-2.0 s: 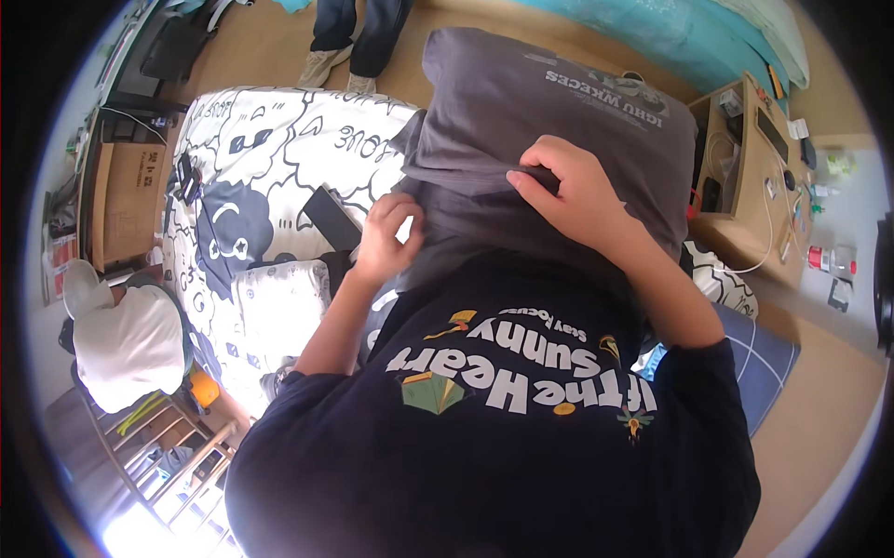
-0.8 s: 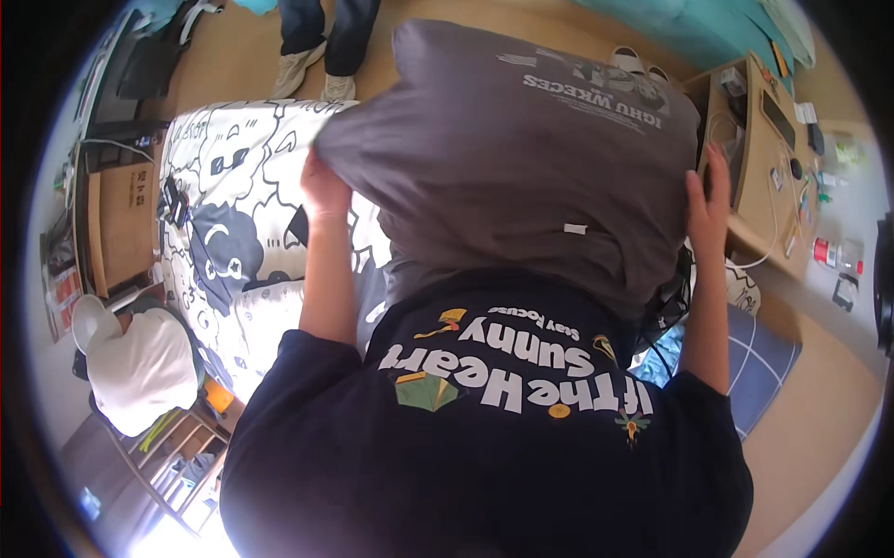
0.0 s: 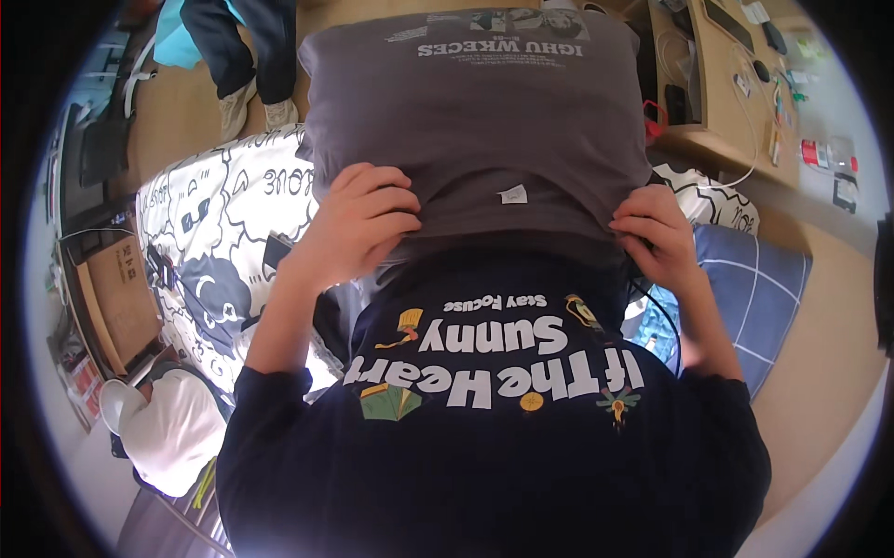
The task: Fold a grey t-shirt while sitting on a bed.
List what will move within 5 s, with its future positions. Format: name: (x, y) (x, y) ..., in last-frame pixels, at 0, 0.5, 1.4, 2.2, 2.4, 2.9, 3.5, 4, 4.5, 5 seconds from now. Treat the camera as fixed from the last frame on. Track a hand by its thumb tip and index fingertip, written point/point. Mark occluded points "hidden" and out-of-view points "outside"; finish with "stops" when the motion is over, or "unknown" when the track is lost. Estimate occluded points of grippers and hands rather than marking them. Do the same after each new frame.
left hand: (392, 235)/(410, 223) (364, 244)/(382, 236) (304, 90)/(322, 95) (427, 259)/(439, 241) (429, 257)/(443, 236) (419, 256)/(427, 246) (444, 248)/(436, 239) (511, 226)/(522, 196) (424, 261)/(427, 252) (420, 266)/(420, 258)
right hand: (623, 240)/(621, 225) (655, 182)/(642, 176) (629, 213)/(620, 213) (626, 264)/(621, 238) (633, 243)/(637, 219) (647, 243)/(638, 236) (526, 201)/(512, 168) (563, 186)/(555, 173) (580, 196)/(576, 187) (602, 215)/(593, 183)

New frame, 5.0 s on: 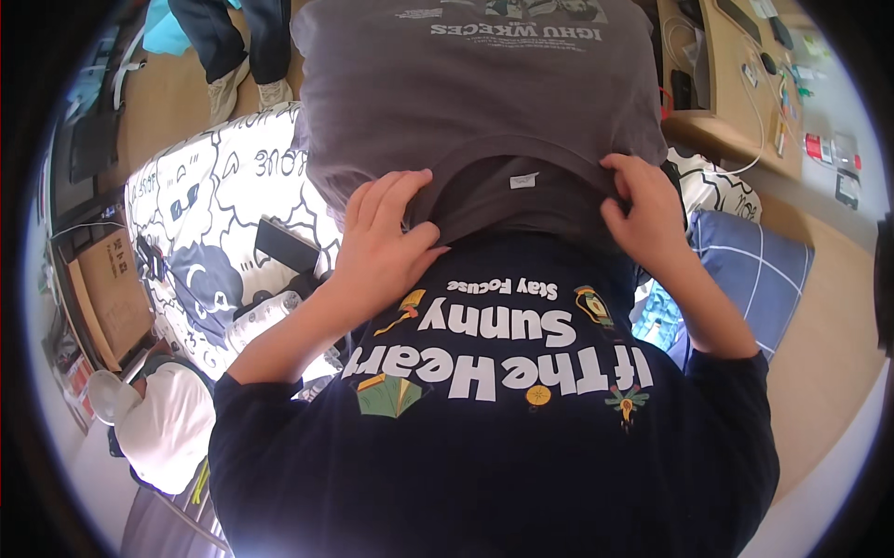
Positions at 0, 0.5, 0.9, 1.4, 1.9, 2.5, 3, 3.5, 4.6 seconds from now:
grey printed t-shirt: (478, 112) (482, 117) (480, 112) (483, 111) (481, 112) (483, 107) (489, 111) (487, 89) (479, 99)
left hand: (424, 247)/(424, 237) (401, 239)/(390, 235) (488, 169)/(492, 144) (489, 148)/(499, 132) (501, 183)/(507, 174) (324, 7)/(303, 22) (306, 8)/(325, 21) (257, 7)/(264, 15) (525, 146)/(544, 148)
right hand: (616, 196)/(608, 162) (659, 207)/(652, 191) (610, 214)/(624, 171) (641, 206)/(630, 190) (633, 232)/(624, 217) (645, 22)/(623, 28) (683, 18)/(664, 22) (712, 23)/(709, 29) (570, 150)/(571, 145)

